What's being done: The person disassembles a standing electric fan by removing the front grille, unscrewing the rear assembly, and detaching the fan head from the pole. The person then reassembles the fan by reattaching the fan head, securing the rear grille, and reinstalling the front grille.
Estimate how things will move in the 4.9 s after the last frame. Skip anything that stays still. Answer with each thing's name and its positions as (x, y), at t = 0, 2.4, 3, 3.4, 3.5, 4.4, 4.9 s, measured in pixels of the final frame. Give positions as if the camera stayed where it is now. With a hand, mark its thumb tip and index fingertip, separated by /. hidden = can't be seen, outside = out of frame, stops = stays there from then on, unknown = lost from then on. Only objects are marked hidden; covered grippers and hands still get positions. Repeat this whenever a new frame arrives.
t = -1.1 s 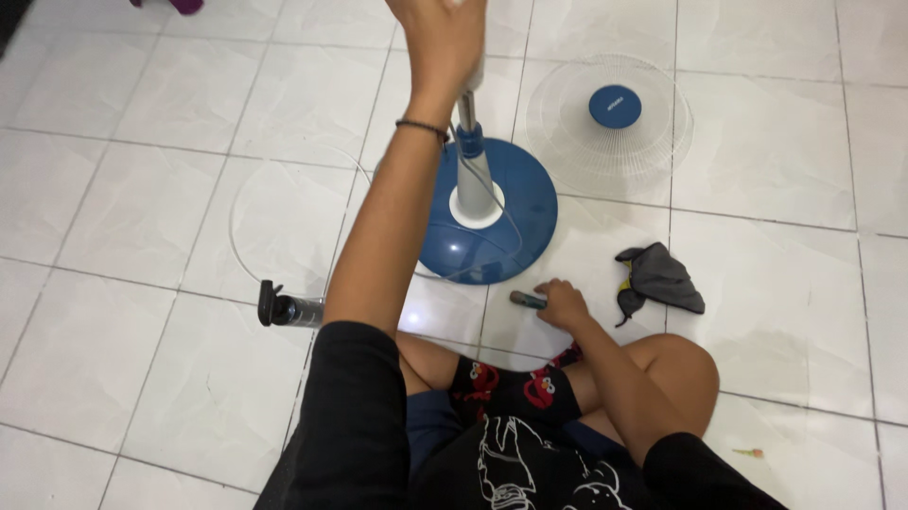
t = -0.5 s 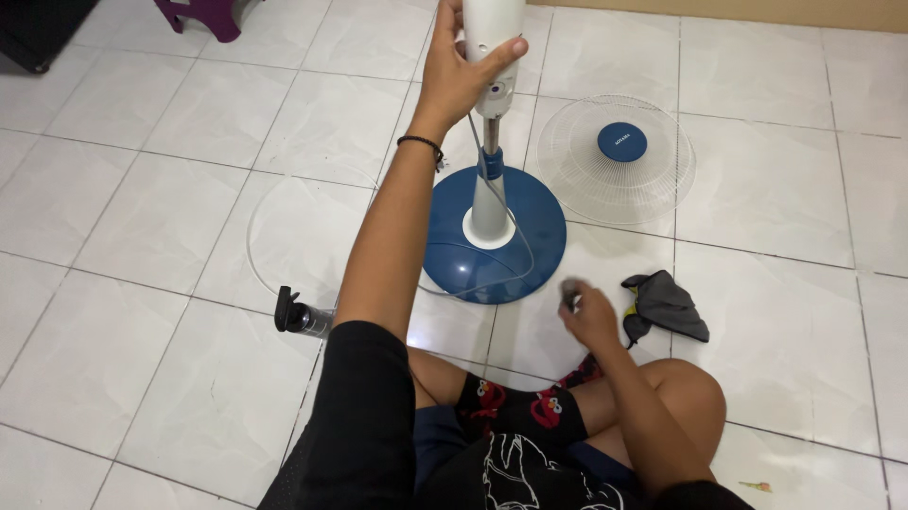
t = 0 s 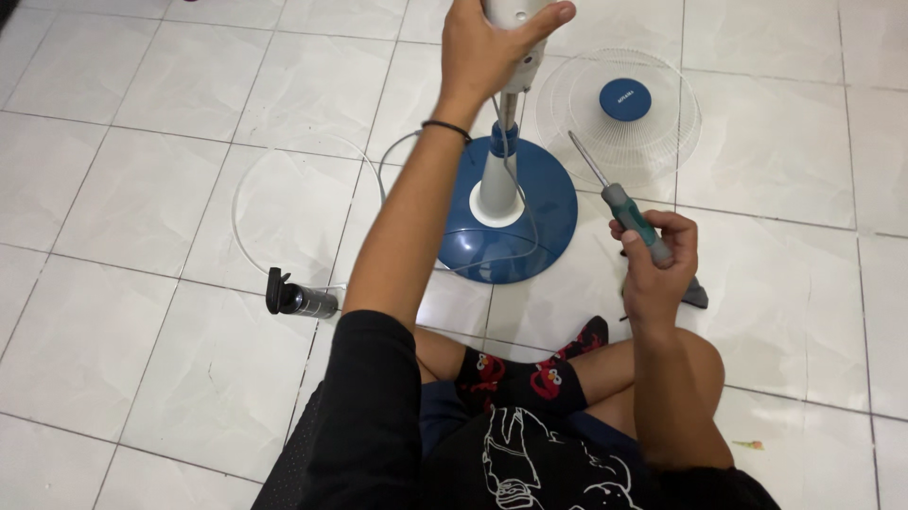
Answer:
green and gray screwdriver: (621, 203) (571, 159) (569, 163) stops
right hand: (627, 232)/(650, 218) (586, 200)/(609, 177) (583, 201)/(613, 191) (574, 209)/(597, 196) (582, 215)/(605, 189) (575, 208)/(608, 186) (594, 200)/(622, 179)

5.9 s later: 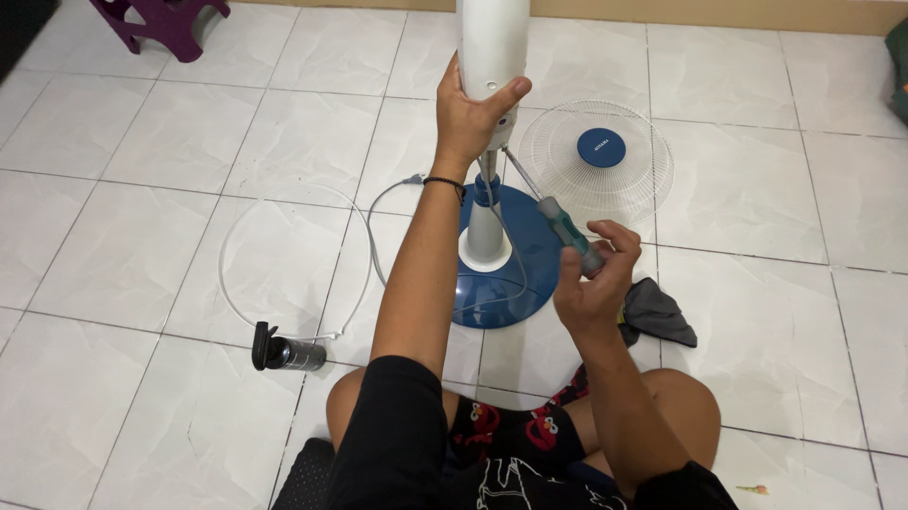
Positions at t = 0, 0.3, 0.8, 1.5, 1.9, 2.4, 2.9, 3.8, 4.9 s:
left hand: (529, 84)/(504, 60) (532, 85)/(505, 59) (530, 85)/(506, 59) (530, 86)/(506, 61) (531, 86)/(501, 54) (504, 139)/(509, 158) (507, 141)/(518, 148) (502, 136)/(517, 142) (506, 144)/(520, 144)
right hand: (571, 247)/(602, 224) (566, 249)/(605, 231) (576, 237)/(591, 223) (569, 239)/(591, 221) (562, 243)/(590, 220) (557, 237)/(587, 216) (555, 238)/(583, 212) (567, 236)/(578, 230) (566, 232)/(575, 231)

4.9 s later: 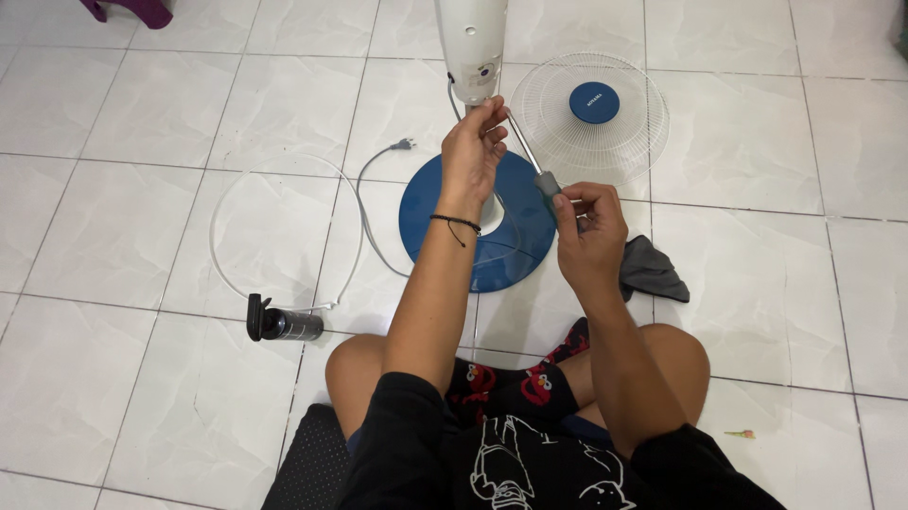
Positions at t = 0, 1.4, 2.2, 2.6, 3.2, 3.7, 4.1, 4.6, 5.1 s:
green and gray screwdriver: (546, 183) (545, 178) (560, 176) (642, 202) (710, 271) (687, 351) stops
left hand: (488, 103)/(503, 102) (494, 98)/(502, 108) (487, 103)/(503, 104) (475, 119)/(492, 126) (481, 130)/(487, 135) (469, 117)/(481, 117) (463, 115)/(471, 117) (475, 119)/(485, 121) (496, 222)/(501, 223)
right hand: (556, 197)/(565, 195) (554, 192)/(562, 190) (576, 191)/(582, 188) (661, 212)/(666, 218) (728, 288)/(732, 292) (677, 357)/(689, 361) (625, 362)/(637, 347) (595, 369)/(600, 344) (609, 337)/(618, 309)

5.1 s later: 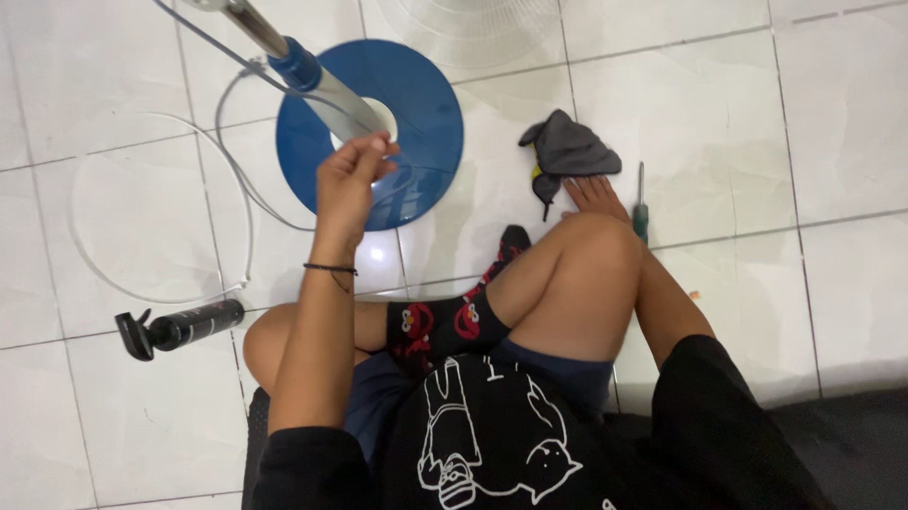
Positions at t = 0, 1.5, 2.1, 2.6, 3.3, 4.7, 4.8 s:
left hand: (379, 142)/(389, 138) (457, 224)/(459, 216) (414, 230)/(414, 219) (327, 214)/(322, 199) (196, 35)/outside (181, 25)/outside (178, 24)/outside
right hand: (565, 213)/(570, 179) (619, 212)/(620, 207) (626, 106)/(627, 96) (522, 142)/(526, 133) (227, 54)/(252, 84) (527, 86)/(531, 78) (594, 101)/(597, 95)

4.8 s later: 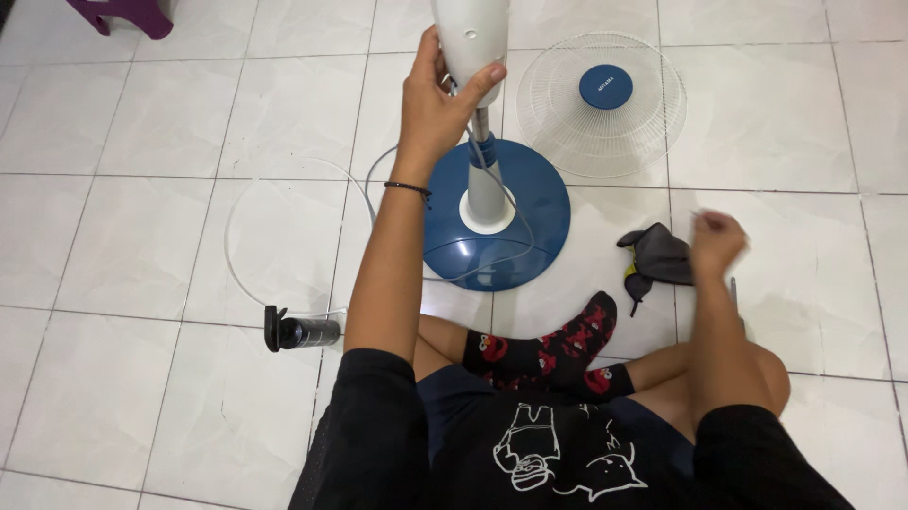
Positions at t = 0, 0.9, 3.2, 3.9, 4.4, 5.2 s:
white fan head with blue blades: (471, 23) (471, 23) hidden (343, 97) (381, 123) (443, 114)
fan stand with round blue base: (487, 204) (487, 204) (487, 204) (498, 218) (653, 180) (861, 223)
right hand: (701, 210)/(704, 207) (741, 275)/(739, 271) (471, 100)/(484, 124) (500, 172)/(519, 149) (708, 116)/(744, 97) outside

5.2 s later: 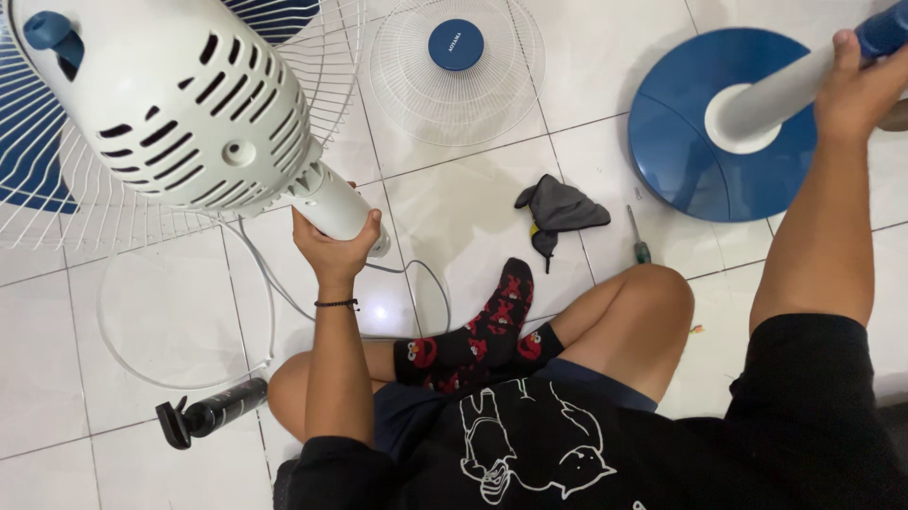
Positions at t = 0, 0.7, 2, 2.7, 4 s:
white fan head with blue blades: (270, 149) (264, 161) (334, 118) (358, 142) (332, 174)
fan stand with round blue base: (743, 116) (717, 113) (625, 104) stops
left hand: (377, 212)/(325, 182) (377, 210)/(327, 183) (412, 206)/(379, 198) (437, 278)/(412, 238) (334, 267)/(316, 249)
right hand: (844, 42)/(887, 17) (806, 41)/(867, 11) (359, 215)/(386, 159) (379, 215)/(375, 184) (412, 242)/(394, 217)

